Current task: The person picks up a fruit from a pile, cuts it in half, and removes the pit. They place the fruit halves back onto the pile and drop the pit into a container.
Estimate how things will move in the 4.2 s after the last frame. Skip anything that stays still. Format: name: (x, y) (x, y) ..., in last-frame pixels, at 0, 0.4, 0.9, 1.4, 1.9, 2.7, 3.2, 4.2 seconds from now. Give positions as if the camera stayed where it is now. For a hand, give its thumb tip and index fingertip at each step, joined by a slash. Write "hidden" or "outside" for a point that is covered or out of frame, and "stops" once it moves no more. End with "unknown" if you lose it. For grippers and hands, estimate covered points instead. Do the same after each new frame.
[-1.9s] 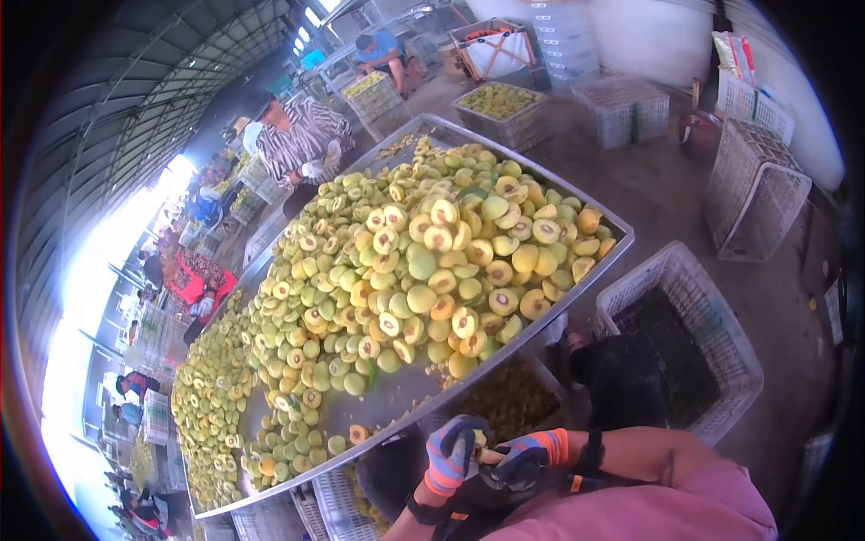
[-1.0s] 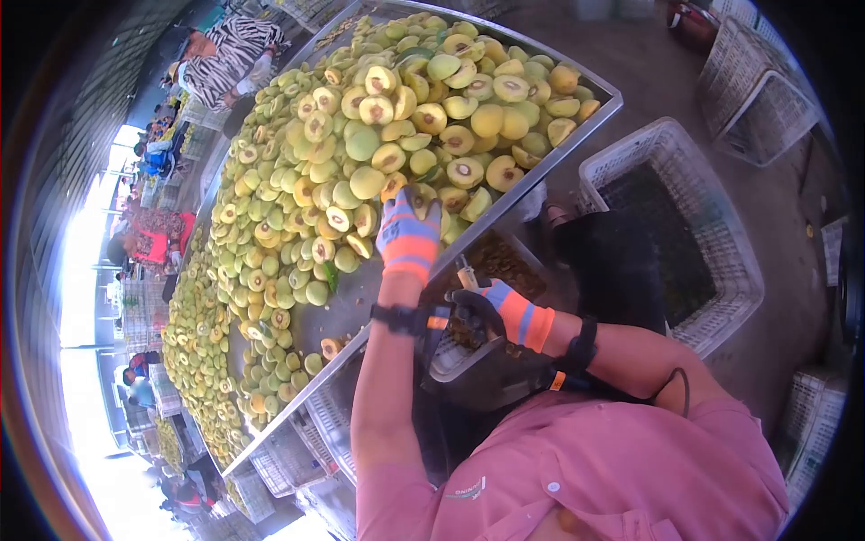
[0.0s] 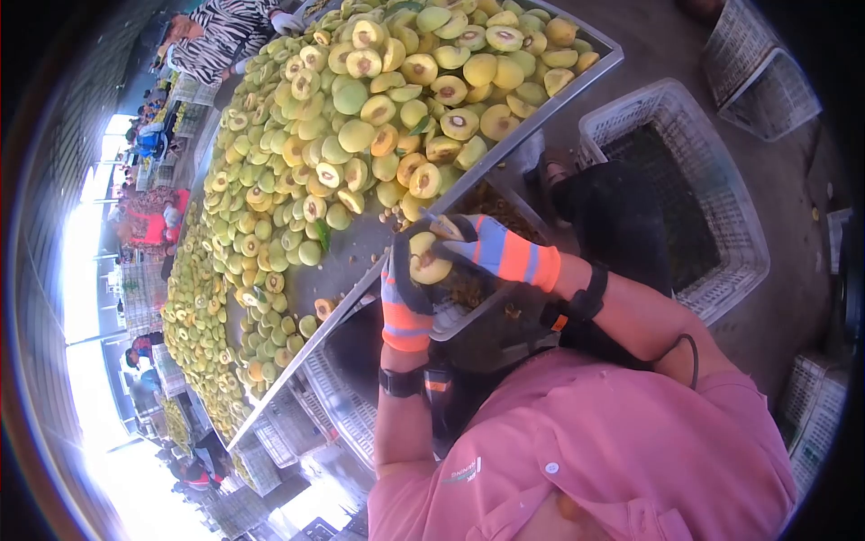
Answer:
wooden-handled pitting knife: (443, 226) (443, 249) (447, 255) (453, 261) (462, 274) (464, 244) (452, 223) (451, 212)
pale yellow peach half: (428, 257) (415, 252) (423, 247) (427, 250) (433, 254) (361, 306) hidden hidden
yellow peach half: (424, 180) (424, 180) (424, 180) (424, 180) (424, 180) (424, 180) (424, 180) (429, 232)
left hand: (438, 268)/(411, 233) (425, 248)/(405, 230) (410, 242)/(413, 227) (423, 238)/(422, 228) (439, 250)/(439, 228) (370, 298)/(345, 283) (397, 217)/(374, 203) (431, 234)/(424, 206)
right hand: (434, 245)/(427, 236) (447, 269)/(446, 255) (450, 278)/(444, 271) (444, 284)/(439, 278) (465, 301)/(461, 311) (450, 264)/(449, 274) (440, 236)/(431, 246) (442, 238)/(436, 225)

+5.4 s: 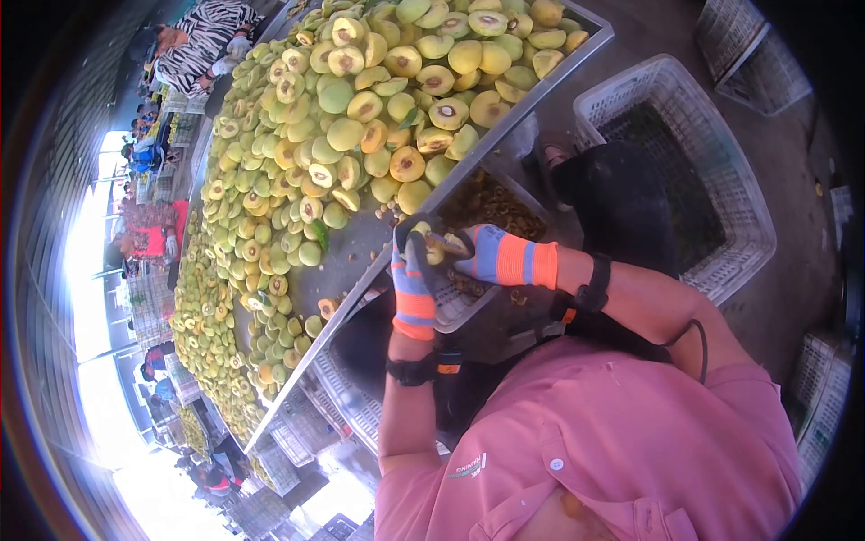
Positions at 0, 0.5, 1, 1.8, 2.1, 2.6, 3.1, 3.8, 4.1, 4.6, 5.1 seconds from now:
wooden-handled pitting knife: (451, 245) (450, 248) (467, 280) (443, 272) (455, 233) (456, 222) (456, 197) (445, 240) (447, 246) (453, 250) (455, 270)
yellow peach half: (427, 243) (433, 257) (441, 275) (366, 314) hidden hidden hidden hidden hidden hidden hidden
orange-yellow peach half: (373, 135) (373, 135) (373, 135) (373, 135) (373, 135) (374, 131) (431, 213) (418, 247) (421, 241) hidden hidden
left hand: (410, 235)/(421, 220) (408, 225)/(418, 218) (450, 271)/(450, 251) (343, 299)/(347, 289) (325, 311)/(295, 305) (394, 140)/(361, 128) (445, 239)/(419, 208) (403, 240)/(403, 226) (406, 231)/(416, 221) (421, 237)/(424, 222) (425, 240)/(429, 229)
right hand: (454, 266)/(452, 258) (441, 272)/(434, 261) (479, 311)/(471, 314) (452, 298)/(457, 312) (440, 244)/(436, 255) (443, 245)/(446, 255) (440, 213)/(441, 227) (447, 261)/(440, 247) (450, 267)/(447, 257) (448, 276)/(437, 273) (457, 299)/(457, 303)

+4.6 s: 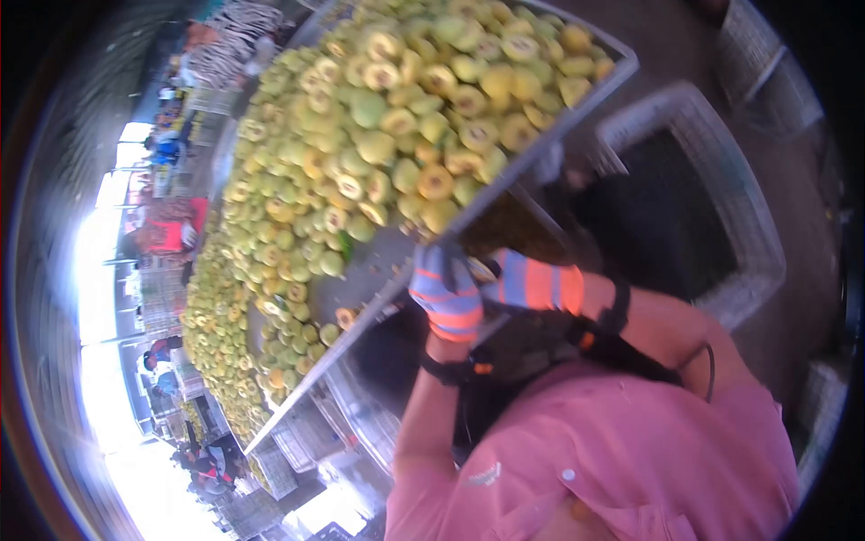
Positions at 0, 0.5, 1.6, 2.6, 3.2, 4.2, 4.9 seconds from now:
wooden-handled pitting knife: (480, 269) (482, 289) (500, 234) (489, 221) (476, 228) (472, 268) hidden
golden peach half: (434, 183) (434, 183) (435, 180) (435, 227) (452, 261) (445, 259) (446, 269)
left hand: (450, 255)/(454, 240) (454, 258)/(459, 247) (443, 189)/(408, 175) (434, 224)/(418, 211) (460, 254)/(453, 227) (444, 249)/(440, 239) (453, 278)/(429, 260)
right hand: (473, 295)/(462, 290) (482, 317)/(481, 321) (478, 249)/(476, 261) (473, 235)/(467, 228) (468, 254)/(463, 238) (469, 293)/(461, 283) (473, 307)/(455, 295)

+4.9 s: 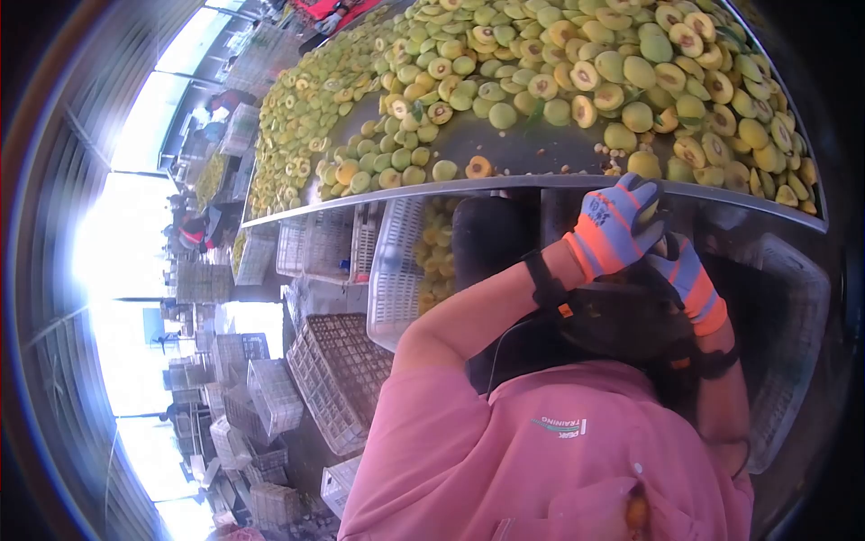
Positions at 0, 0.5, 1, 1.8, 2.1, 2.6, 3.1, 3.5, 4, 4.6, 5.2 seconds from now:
wooden-handled pitting knife: hidden hidden hidden (665, 247) (655, 245) (645, 243) (635, 242) (650, 245) (657, 263) (674, 345) (656, 250)
golden peach half: (649, 210) (645, 219) (641, 228) (662, 215) (651, 212) (642, 217) (634, 222) (641, 216) (654, 242) (654, 232) (654, 223)
left hand: (660, 222)/(655, 191) (630, 267)/(641, 243) (645, 237)/(655, 211) (669, 219)/(680, 205) (662, 213)/(666, 203) (637, 250)/(657, 217) (639, 204)/(649, 209) (645, 216)/(655, 206) (659, 228)/(667, 227) (657, 343)/(692, 319) (652, 209)/(661, 210)
right hand: (642, 258)/(634, 235) (638, 285)/(624, 271) (638, 282)/(630, 267) (654, 266)/(645, 253) (640, 278)/(635, 271) (636, 273)/(627, 252) (626, 263)/(623, 267) (641, 273)/(638, 282) (648, 282)/(640, 292) (667, 370)/(645, 361) (646, 273)/(637, 278)

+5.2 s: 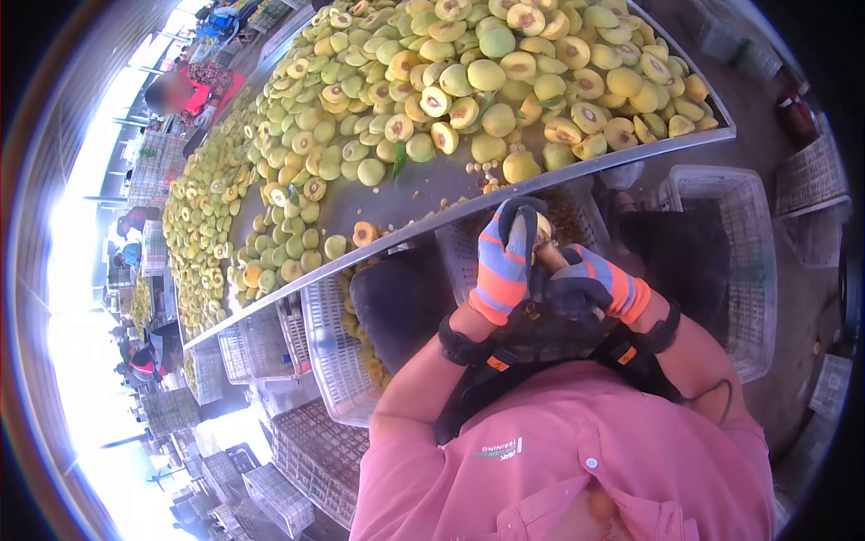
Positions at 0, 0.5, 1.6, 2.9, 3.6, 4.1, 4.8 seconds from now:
wooden-handled pitting knife: (551, 256) (538, 243) hidden (533, 251) (542, 222) (577, 190) (548, 220)
golden peach half: (539, 230) (491, 253) (485, 248) hidden hidden hidden hidden
yellow peach half: hidden hidden hidden hidden hidden (528, 194) (506, 217)
left hand: (531, 218)/(543, 213) (459, 231)/(481, 234) (496, 256)/(481, 223) (379, 341)/(379, 336) (456, 146)/(430, 121) (540, 224)/(547, 181) (515, 216)/(497, 188)
right hand: (549, 283)/(542, 291) (532, 266)/(535, 277) (505, 255)/(493, 256) (530, 271)/(529, 257) (536, 246)/(532, 229) (561, 202)/(550, 214) (543, 240)/(542, 220)

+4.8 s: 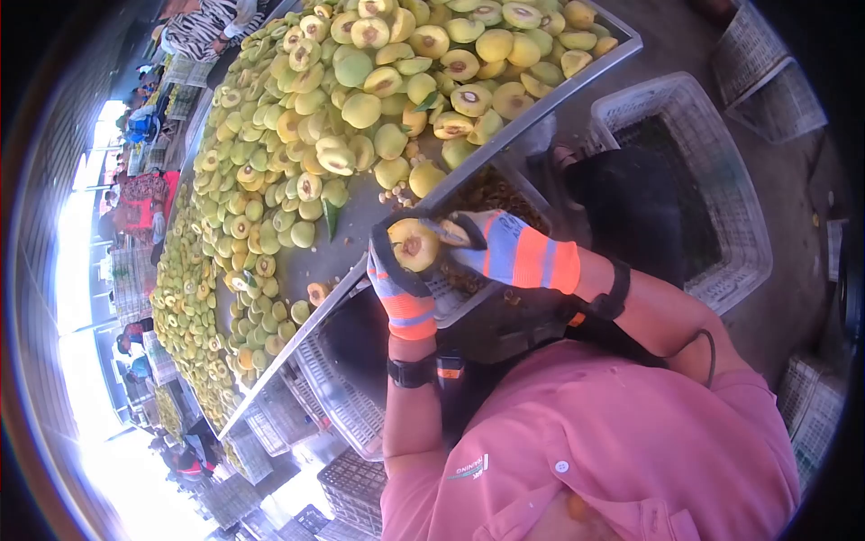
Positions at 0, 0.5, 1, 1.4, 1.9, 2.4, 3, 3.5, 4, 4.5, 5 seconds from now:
wooden-handled pitting knife: (450, 231) (452, 241) (460, 268) (458, 269) (449, 258) (446, 296) (454, 296) (476, 256) (437, 290) (448, 278) (451, 233)
yellow peach half: (412, 243) (426, 241) (432, 255) (405, 280) (313, 365) (417, 286) (432, 281) (413, 289) (420, 293) hidden hidden
green peach half: (335, 192) (335, 192) (335, 192) (335, 192) (335, 192) (335, 192) (335, 192) (335, 192) (335, 192) (335, 192) (358, 200)
left hand: (422, 238)/(392, 220) (410, 234)/(408, 219) (430, 245)/(432, 228) (415, 273)/(396, 248) (285, 368)/(291, 343) (397, 276)/(409, 262) (426, 273)/(418, 256) (427, 293)/(388, 254) (404, 293)/(412, 278) (307, 327)/(280, 322) (369, 198)/(352, 184)
right hand: (450, 254)/(447, 233) (452, 266)/(455, 256) (465, 301)/(460, 302) (477, 299)/(474, 320) (442, 284)/(442, 293) (448, 327)/(455, 313) (468, 317)/(473, 306) (492, 273)/(491, 258) (433, 322)/(424, 302) (457, 298)/(454, 274) (458, 256)/(459, 237)

